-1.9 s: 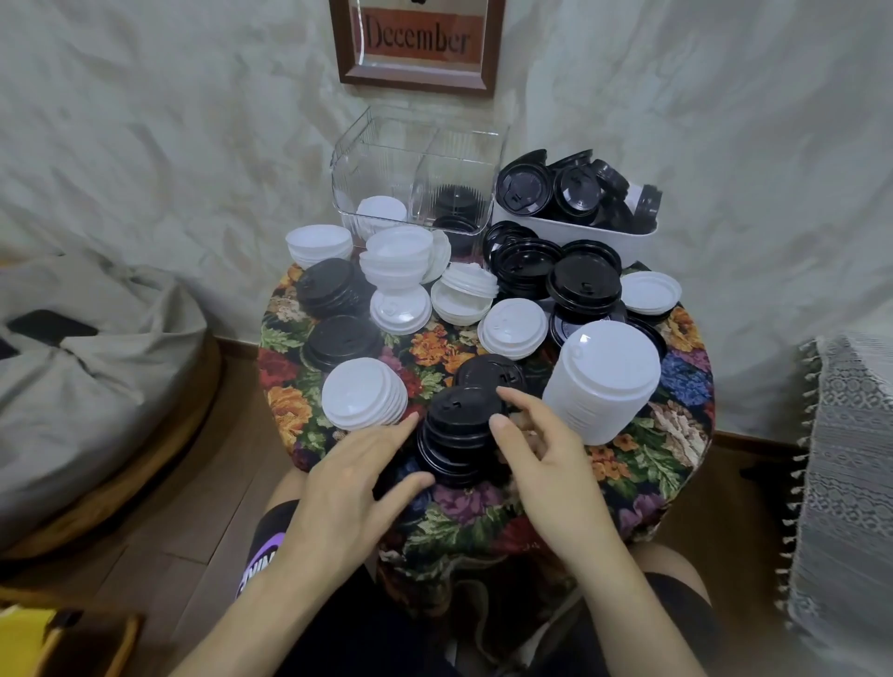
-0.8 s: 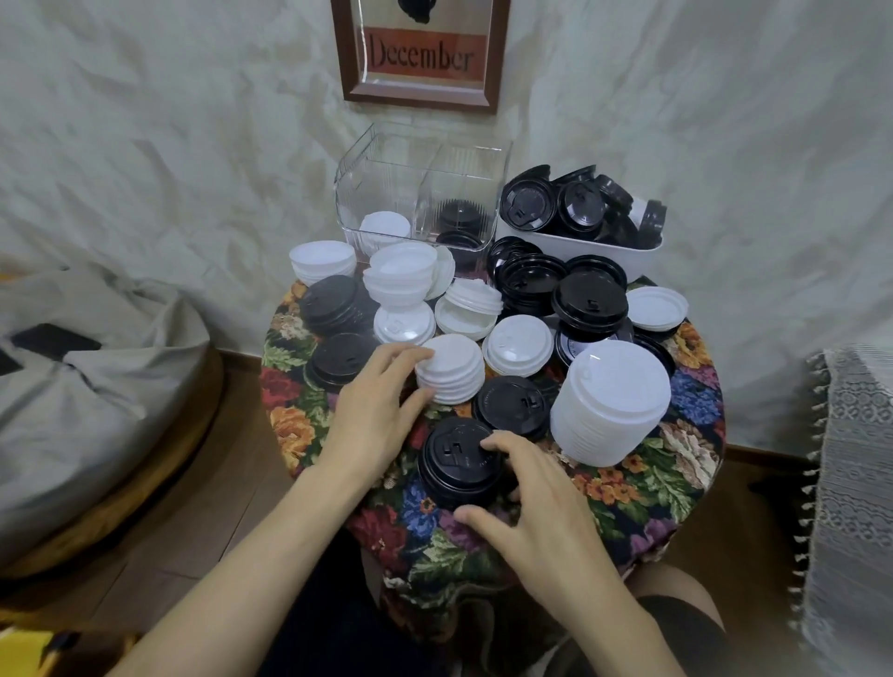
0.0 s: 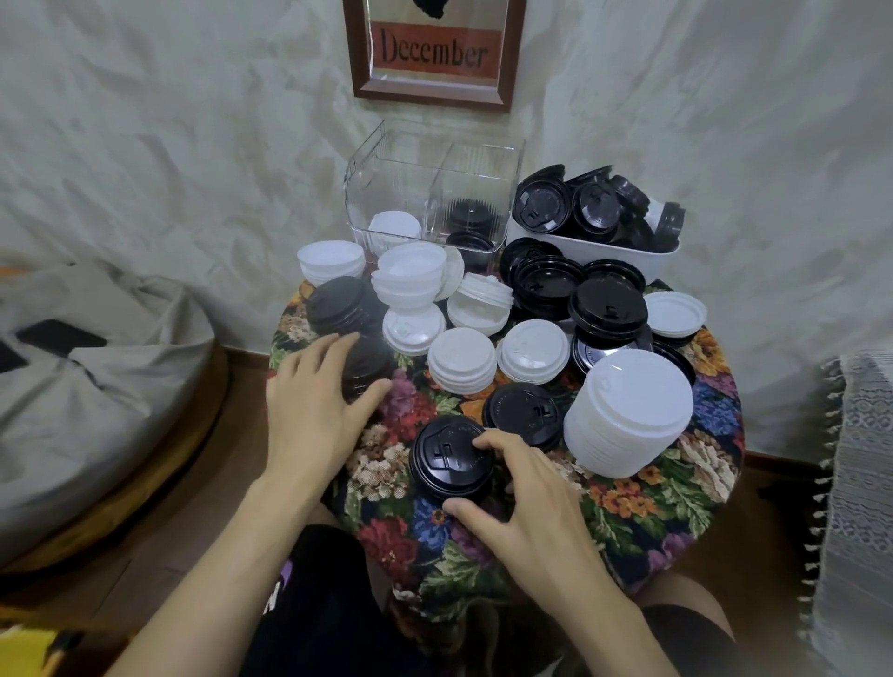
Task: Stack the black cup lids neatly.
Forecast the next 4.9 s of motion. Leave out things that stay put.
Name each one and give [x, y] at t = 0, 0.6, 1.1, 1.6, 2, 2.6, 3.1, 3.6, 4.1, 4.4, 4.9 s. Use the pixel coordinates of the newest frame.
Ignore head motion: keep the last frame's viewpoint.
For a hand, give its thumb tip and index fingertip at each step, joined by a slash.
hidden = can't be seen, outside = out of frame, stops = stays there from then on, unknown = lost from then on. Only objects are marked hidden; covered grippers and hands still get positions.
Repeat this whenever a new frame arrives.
stack of small black cup lids: [452, 458] [452, 458] [452, 458] [452, 458] [456, 455] [454, 456] [432, 459] stops
stack of wide black cup lids: [363, 363] [411, 372] [449, 425] [409, 381] [398, 389] stops
small bunch of black cup lids: [339, 302] [339, 302] [339, 302] [339, 302] [339, 302] [339, 302] [339, 302] [353, 306] [352, 334] [360, 326] [358, 338]
left hand: [383, 378]/[353, 337] [423, 402]/[405, 353] [452, 462]/[435, 378] [418, 411]/[390, 341] [431, 465]/[428, 412] [441, 479]/[431, 405] [355, 332]/[336, 303] [378, 337]/[354, 282] [372, 356]/[357, 310] [380, 313]/[360, 286] [373, 310]/[362, 290]
right hand: [449, 506]/[470, 440] [440, 500]/[467, 413] [466, 475]/[493, 386] [445, 502]/[462, 411] [446, 499]/[464, 411] [445, 494]/[464, 404] [439, 488]/[457, 410] [439, 491]/[454, 415] stops

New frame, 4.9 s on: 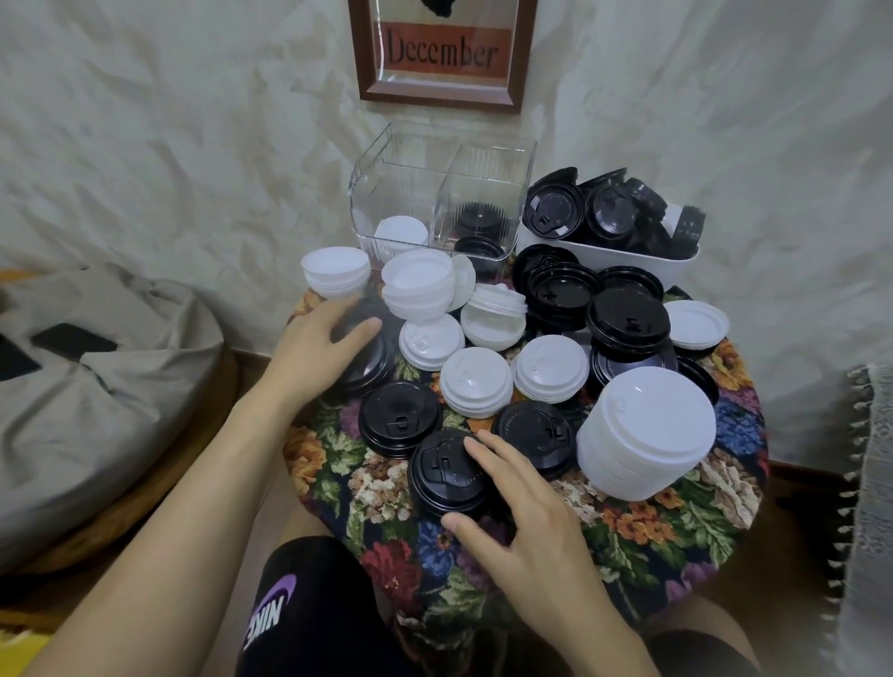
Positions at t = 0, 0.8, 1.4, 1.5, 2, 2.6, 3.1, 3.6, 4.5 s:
small bunch of black cup lids: [363, 349] [343, 352] [415, 364] [409, 362] [405, 372] [408, 379] [409, 380] [407, 381] [398, 400]
left hand: [377, 321]/[367, 299] [373, 373]/[333, 305] [415, 415]/[378, 314] [409, 408]/[379, 322] [381, 399]/[377, 332] [349, 403]/[361, 364] [394, 447]/[391, 389] [398, 437]/[370, 375] [392, 437]/[370, 366]
right hand: [443, 520]/[457, 437] [459, 487]/[453, 444] [436, 367]/[440, 330] [431, 363]/[431, 323] [391, 403]/[408, 336] [400, 390]/[426, 331] [419, 389]/[424, 370] [411, 391]/[414, 371] [388, 412]/[405, 357]

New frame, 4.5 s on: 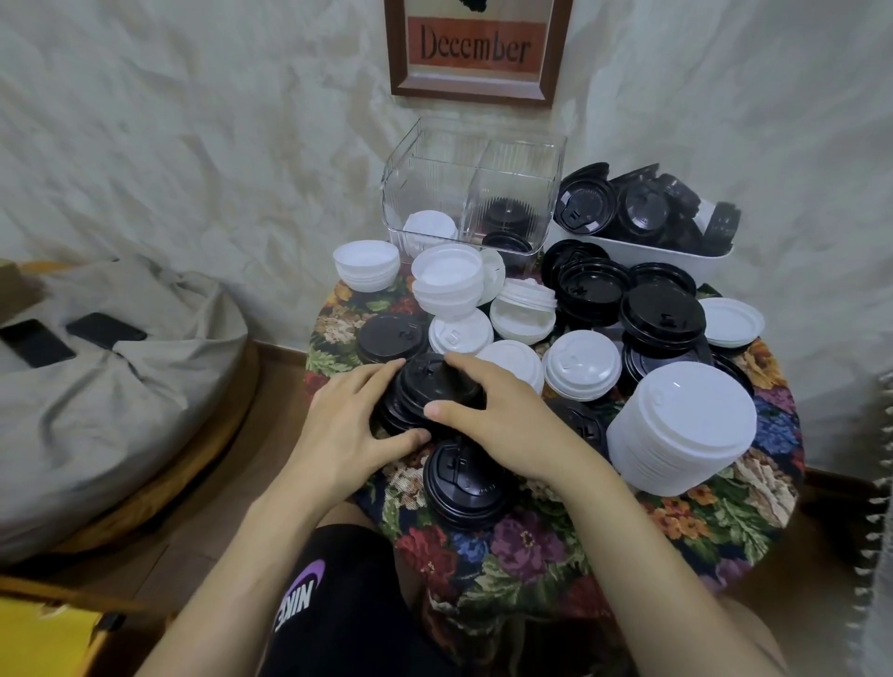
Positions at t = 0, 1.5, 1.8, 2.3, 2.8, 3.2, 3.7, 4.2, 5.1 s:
stack of wide black cup lids: [409, 419] [409, 419] [409, 419] [409, 419] [409, 419] [409, 419] [409, 419] [427, 422] [425, 405]
small bunch of black cup lids: [435, 389] [401, 394] [404, 393] [404, 393] hidden hidden hidden hidden hidden
wide black cup lid: [392, 338] [392, 338] [392, 338] [400, 333] [408, 388] [401, 390] [404, 391] [427, 405] [430, 391]
short stack of black cup lids: [578, 424] [578, 424] [578, 424] [578, 424] [578, 424] [578, 424] [578, 424] [563, 430] [540, 439]
left hand: [427, 426]/[403, 357] [408, 430]/[378, 356] [387, 382]/[373, 339] [419, 346]/[385, 301] [431, 405]/[405, 347] [427, 422]/[401, 344] [435, 426]/[403, 347] [435, 435]/[404, 349] [435, 420]/[391, 345]
right hand: [425, 401]/[439, 348] [437, 403]/[414, 367] [451, 391]/[430, 368] [477, 393]/[457, 372] [473, 396]/[453, 375] [436, 394]/[430, 360] [431, 400]/[424, 382] [513, 421]/[493, 393] [531, 467]/[528, 430]

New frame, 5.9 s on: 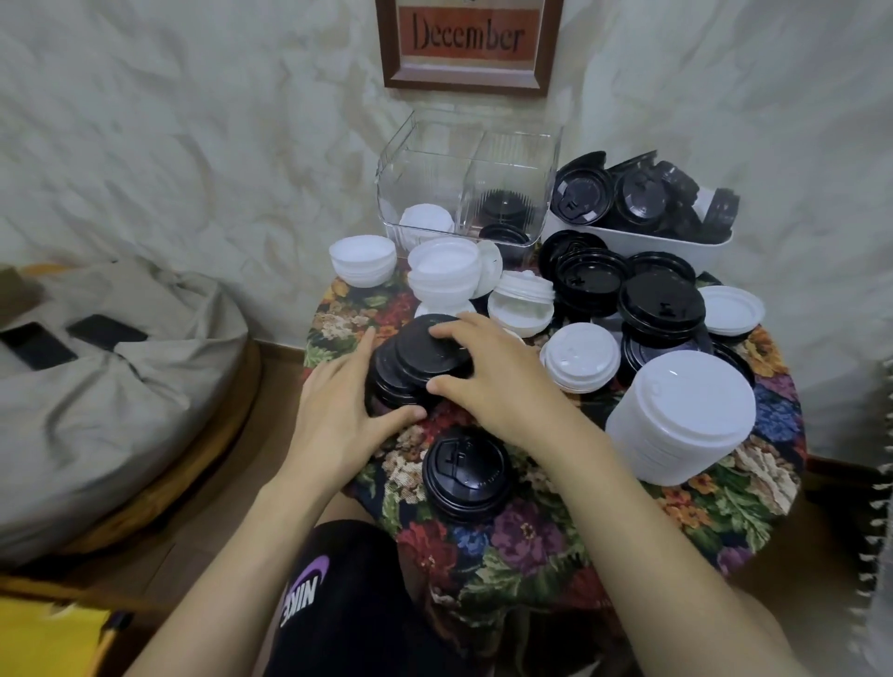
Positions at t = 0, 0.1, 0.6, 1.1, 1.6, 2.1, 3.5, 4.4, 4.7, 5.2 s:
stack of small black cup lids: [466, 473] [466, 473] [466, 473] [466, 473] [466, 473] [466, 473] [528, 450] [528, 450] [528, 450] [544, 426]
stack of wide black cup lids: [393, 385] [402, 389] [408, 384] [406, 379] [375, 349] [372, 340] stops
short stack of black cup lids: [434, 352] [415, 361] [409, 362] [407, 362] [375, 332] [371, 326] stops
tall stack of large white lids: [681, 416] [681, 416] [681, 416] [681, 416] [681, 416] [681, 416] [736, 422] [768, 417] stops
left hand: [426, 405]/[368, 321] [425, 406]/[365, 317] [399, 385]/[379, 332] [418, 398]/[381, 328] [394, 371]/[348, 300] [467, 520]/[454, 412] [742, 425]/[712, 389] [603, 459]/[594, 428] [500, 448]/[471, 398] [533, 472]/[515, 377]
right hand: [426, 379]/[429, 325] [419, 385]/[417, 334] [416, 383]/[420, 337] [420, 387]/[422, 346] [484, 395]/[461, 372] [482, 517]/[492, 414] [806, 413]/[762, 392] [650, 501]/[641, 477] [572, 457]/[553, 410] [555, 431]/[558, 381]

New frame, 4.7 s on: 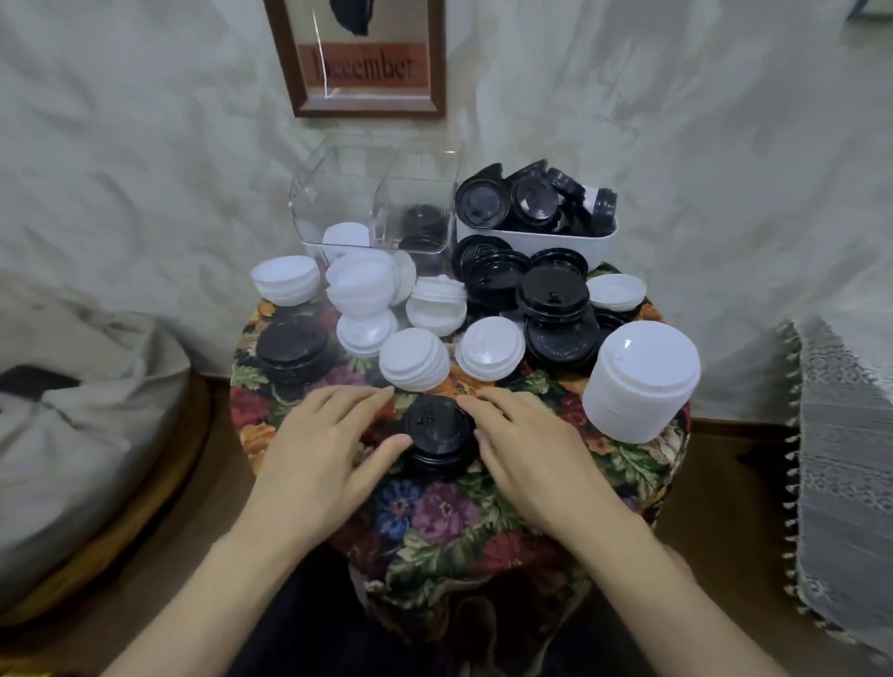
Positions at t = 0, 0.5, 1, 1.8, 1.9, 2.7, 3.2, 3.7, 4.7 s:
stack of small black cup lids: [438, 434] [452, 411] [465, 402] [498, 264] [502, 261] [491, 250] [473, 280] [458, 356] [473, 309]
glossy black cup lids: [534, 198] [534, 198] [534, 198] [531, 194] [530, 196] [501, 230] [480, 265] [460, 345] [471, 300]
left hand: [407, 434]/[385, 394] [447, 455]/[426, 371] [479, 432]/[456, 361] [514, 292]/[488, 231] [519, 283]/[498, 227] [513, 270]/[485, 208] [488, 301]/[471, 234] [448, 348]/[458, 331] [474, 289]/[481, 279]
right hand: [480, 436]/[460, 396] [456, 413]/[460, 368] [481, 330]/[477, 307] [527, 219]/[534, 177] [522, 218]/[538, 179] [498, 245]/[491, 198] [464, 280]/[457, 221] [436, 374]/[456, 296] [478, 280]/[484, 263]

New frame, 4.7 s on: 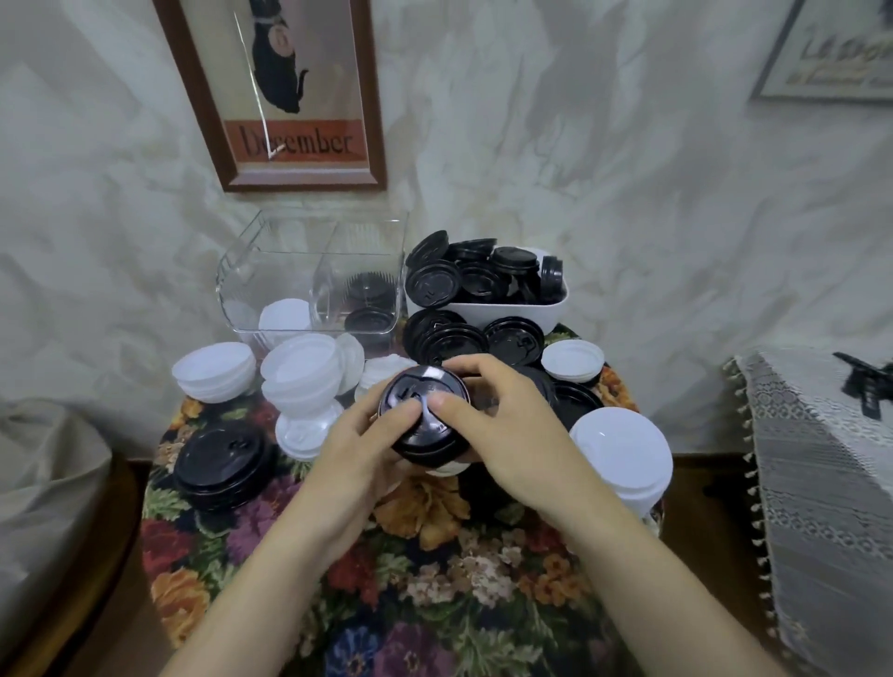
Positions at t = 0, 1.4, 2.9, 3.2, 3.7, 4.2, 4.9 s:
stack of small black cup lids: [427, 419] [448, 341] [449, 371] [452, 369] [448, 363] [409, 360] [418, 356]
nested black cup lids: [550, 278] [482, 298] [458, 349] [455, 348] [449, 352] [407, 349] [419, 346]
left hand: [426, 398]/[434, 379] [447, 329]/[438, 295] [434, 340]/[446, 326] [437, 343]/[447, 323] [443, 353]/[446, 324] [405, 342]/[410, 330] [408, 337]/[416, 326]
right hand: [430, 389]/[436, 364] [478, 329]/[463, 256] [448, 390]/[434, 307] [457, 356]/[444, 305] [455, 342]/[446, 336] [446, 302]/[433, 294] [473, 265]/[471, 270]

